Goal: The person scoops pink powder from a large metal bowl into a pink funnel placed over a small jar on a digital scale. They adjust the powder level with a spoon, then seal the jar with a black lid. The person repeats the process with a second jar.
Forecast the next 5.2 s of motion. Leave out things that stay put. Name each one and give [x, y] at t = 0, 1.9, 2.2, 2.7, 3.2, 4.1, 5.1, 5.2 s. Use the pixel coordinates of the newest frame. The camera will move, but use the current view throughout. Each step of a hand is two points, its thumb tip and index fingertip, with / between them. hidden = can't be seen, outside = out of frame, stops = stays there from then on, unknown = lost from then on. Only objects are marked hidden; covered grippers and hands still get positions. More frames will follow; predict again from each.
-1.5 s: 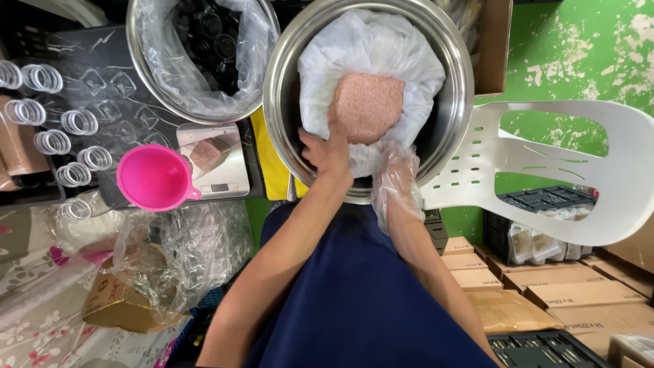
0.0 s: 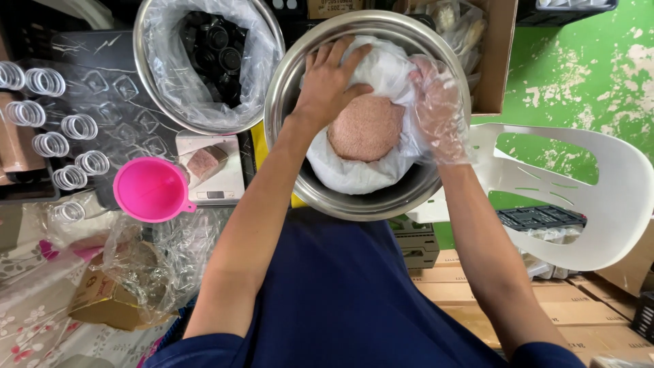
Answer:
white plastic bag of pink powder: [366, 121] [360, 122] [360, 129] [360, 131] [365, 113] [359, 134] stops
left hand: [369, 86]/[368, 46] [369, 68]/[348, 59] [369, 63]/[333, 74] [365, 58]/[332, 77] [335, 93]/[336, 52] [298, 170]/[302, 152] [276, 167]/[193, 108] [275, 166]/[191, 103]
right hand: [412, 69]/[412, 56] [430, 61]/[430, 61] [390, 74]/[387, 59] [415, 65]/[429, 81] [393, 81]/[399, 49] [447, 149]/[452, 124] [342, 172]/[334, 161] [332, 182]/[322, 162]

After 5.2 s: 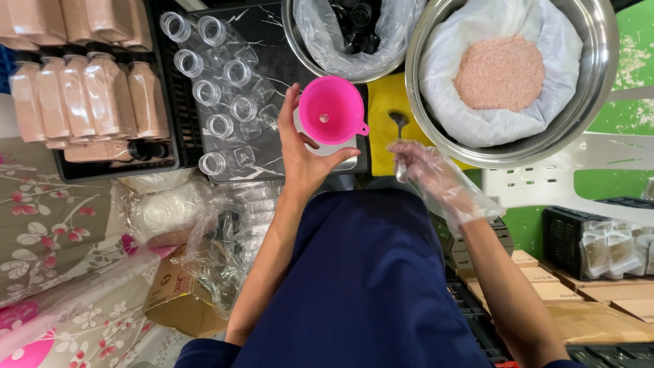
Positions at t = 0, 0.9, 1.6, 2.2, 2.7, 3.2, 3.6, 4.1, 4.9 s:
pink plastic funnel: [331, 110] [311, 128] [410, 97] [324, 95] [280, 129] [276, 123] [291, 120] [295, 107] [452, 91]
metal spoon: [400, 133] [496, 104] [512, 97] [353, 90] [323, 116] [316, 119] [362, 65] [517, 90] [477, 106]
left hand: [358, 148]/[291, 91] [324, 148]/[306, 128] [378, 131]/[364, 98] [335, 126]/[328, 108] [322, 154]/[275, 99] [310, 149]/[266, 90] [313, 154]/[267, 97] [294, 159]/[238, 101] [427, 137]/[420, 76]
right hand: [401, 169]/[389, 152] [532, 122]/[509, 112] [586, 107]/[546, 99] [407, 87]/[385, 68] [330, 113]/[317, 114] [425, 97]/[344, 111] [424, 68]/[419, 42] [553, 99]/[544, 93] [533, 115]/[502, 105]

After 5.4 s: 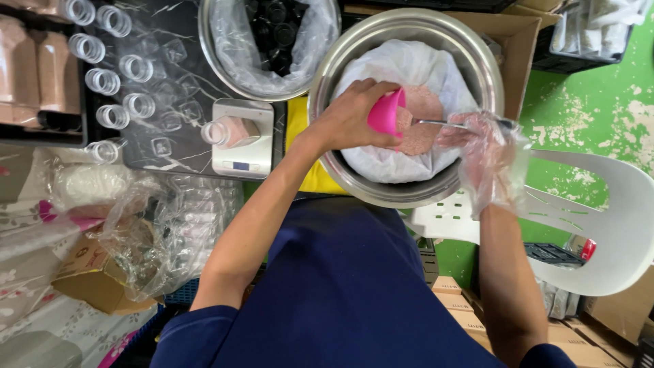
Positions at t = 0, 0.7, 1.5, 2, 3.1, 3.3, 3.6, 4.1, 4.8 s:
pink plastic funnel: [386, 113] [261, 87] [263, 86] [265, 85] [312, 71] [379, 88] [394, 98] [381, 80] [291, 85]
metal spoon: [429, 122] [309, 73] [273, 88] [278, 97] [460, 123] [464, 126] [468, 120] [435, 89] [321, 76]
left hand: [396, 147]/[398, 89] [256, 119]/[254, 62] [257, 124]/[249, 61] [261, 124]/[251, 57] [301, 120]/[287, 39] [378, 124]/[371, 58] [404, 132]/[406, 73] [400, 103]/[392, 52] [280, 117]/[281, 60]
right hand: [482, 116]/[458, 113] [332, 42]/[322, 64] [306, 102]/[288, 95] [314, 118]/[289, 111] [491, 138]/[478, 130] [505, 149]/[483, 134] [522, 167]/[493, 129] [505, 77]/[479, 83] [365, 37]/[352, 61]

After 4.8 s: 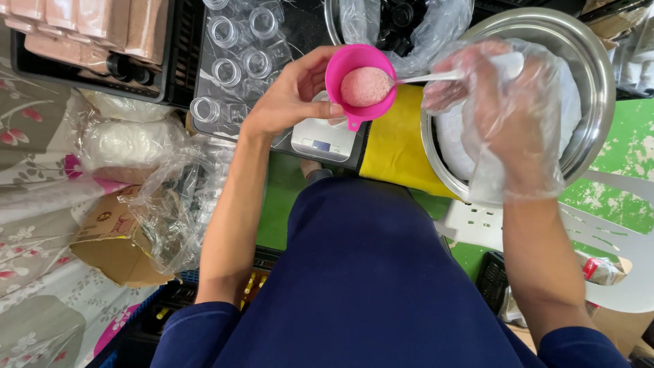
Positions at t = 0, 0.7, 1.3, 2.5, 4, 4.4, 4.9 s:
pink plastic funnel: [361, 83] [354, 82] [360, 77] [441, 90] [346, 72] [349, 72] [350, 65]
metal spoon: [411, 80] [391, 100] [406, 86] [505, 131] [391, 89] [386, 98] [405, 79]
left hand: [344, 114]/[352, 55] [340, 117]/[344, 53] [345, 116]/[344, 45] [445, 122]/[434, 65] [339, 112]/[340, 45] [342, 113]/[342, 43] [343, 108]/[340, 36]
right hand: [477, 48]/[449, 69] [437, 135]/[420, 130] [481, 127]/[469, 125] [544, 160]/[530, 147] [427, 117]/[410, 105] [422, 124]/[413, 113] [480, 85]/[452, 90]

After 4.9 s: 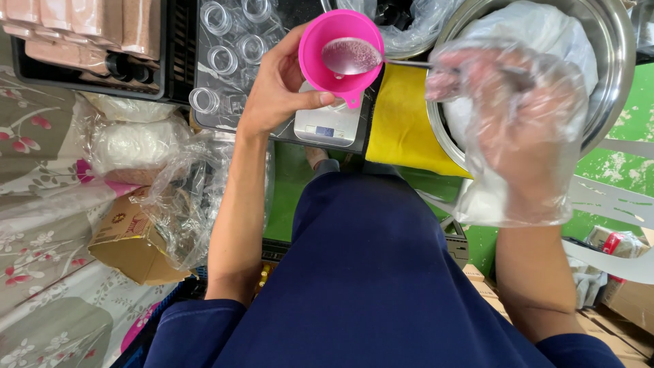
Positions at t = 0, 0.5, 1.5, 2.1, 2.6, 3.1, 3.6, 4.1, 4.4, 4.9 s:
pink plastic funnel: [341, 53] [403, 96] [406, 126] [453, 95] [409, 61] [342, 57] [343, 57] [338, 55] [341, 54] [314, 36]
metal spoon: [399, 62] [520, 78] [491, 129] [517, 124] [457, 75] [383, 67] [380, 71] [377, 72] [396, 55] [497, 58]
left hand: [336, 100]/[328, 23] [384, 158]/[385, 66] [409, 163]/[406, 99] [454, 129]/[470, 63] [423, 97]/[418, 25] [327, 94]/[338, 30] [328, 96]/[338, 28] [324, 95]/[331, 23] [329, 99]/[332, 20] [302, 84]/outside
right hand: [483, 62]/[451, 71] [580, 118]/[563, 107] [537, 151]/[512, 133] [569, 155]/[548, 143] [547, 57]/[508, 71] [428, 66]/[410, 66] [436, 102]/[416, 102] [454, 111]/[439, 99] [482, 68]/[458, 62] [576, 86]/[553, 81]

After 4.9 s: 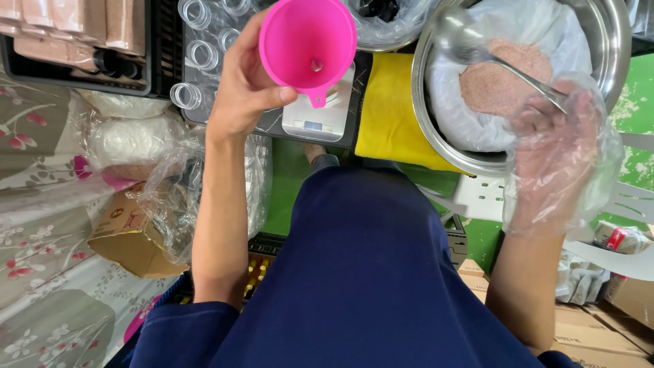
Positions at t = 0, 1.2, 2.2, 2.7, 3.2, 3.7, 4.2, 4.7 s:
pink plastic funnel: [308, 44] [434, 89] [392, 64] [329, 63] [324, 59] [318, 63] [373, 166] [377, 127]
metal spoon: [501, 62] [525, 99] [493, 81] [366, 83] [361, 83] [394, 60] [510, 88] [486, 98]
left hand: [296, 94]/[286, 7] [442, 120]/[434, 60] [389, 105]/[393, 32] [311, 97]/[321, 32] [307, 97]/[312, 28] [306, 101]/[308, 23] [357, 184]/[387, 141] [349, 140]/[390, 118]
right hand: [583, 93]/[559, 87] [578, 125]/[565, 122] [590, 100]/[559, 97] [427, 109]/[402, 94] [454, 126]/[429, 109] [518, 61]/[489, 62] [574, 160]/[549, 122] [518, 144]/[517, 128]

